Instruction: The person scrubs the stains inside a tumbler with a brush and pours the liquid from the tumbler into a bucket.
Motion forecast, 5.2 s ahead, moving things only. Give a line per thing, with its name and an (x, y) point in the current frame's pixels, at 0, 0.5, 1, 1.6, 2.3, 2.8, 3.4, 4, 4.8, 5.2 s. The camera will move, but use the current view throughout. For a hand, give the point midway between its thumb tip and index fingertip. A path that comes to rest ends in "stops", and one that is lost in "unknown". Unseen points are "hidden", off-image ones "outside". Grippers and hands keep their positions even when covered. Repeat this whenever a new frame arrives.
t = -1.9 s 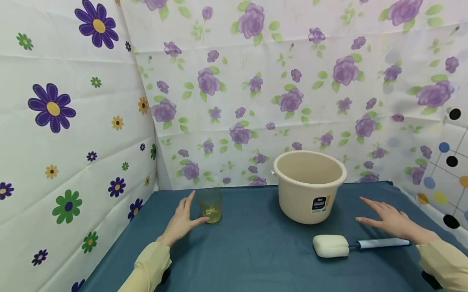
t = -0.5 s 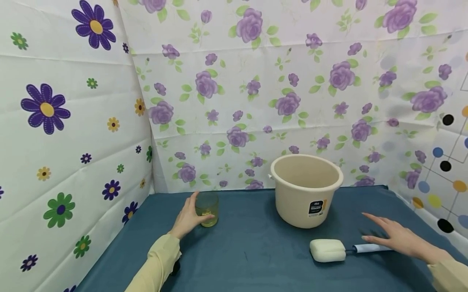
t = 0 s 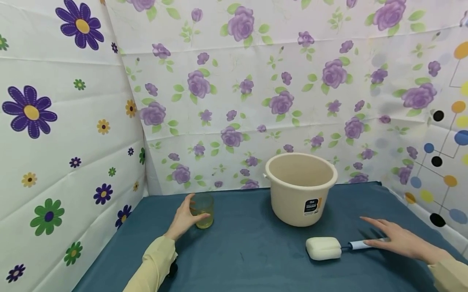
translucent green tumbler: (203, 211) (203, 212) (207, 215) (212, 219) (220, 223) (229, 226) (238, 230) (239, 230) (239, 232) (238, 234)
left hand: (200, 201) (201, 202) (205, 205) (211, 209) (219, 213) (227, 217) (235, 220) (236, 220) stops
right hand: (357, 227) (362, 236) (366, 241) (366, 240) (367, 240) (371, 240) (373, 240) (377, 239) (371, 233) (372, 236)

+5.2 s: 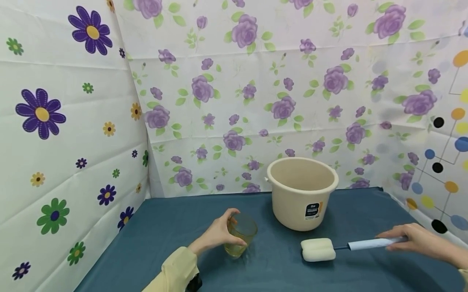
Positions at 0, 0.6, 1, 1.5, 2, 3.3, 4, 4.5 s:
translucent green tumbler: (240, 237) (247, 237) (247, 237) (247, 236) (248, 237) (249, 242) stops
sponge brush with light blue handle: (352, 245) (349, 243) (343, 231) (328, 225) (318, 225) (302, 227) (297, 230) (297, 232)
left hand: (240, 224) (248, 227) (248, 227) (248, 227) (251, 229) (254, 229) stops
right hand: (374, 241) (372, 239) (365, 229) (350, 222) (339, 221) (323, 220) (318, 223) (317, 224)

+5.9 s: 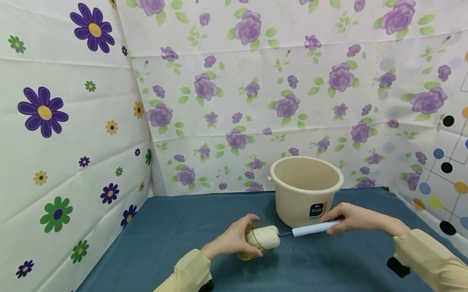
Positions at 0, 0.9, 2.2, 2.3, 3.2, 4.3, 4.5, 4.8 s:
sponge brush with light blue handle: (298, 232) (298, 233) (294, 231) (294, 233) (292, 232) (290, 232) stops
right hand: (317, 224) (319, 229) (314, 224) (314, 225) (311, 223) (308, 223) stops

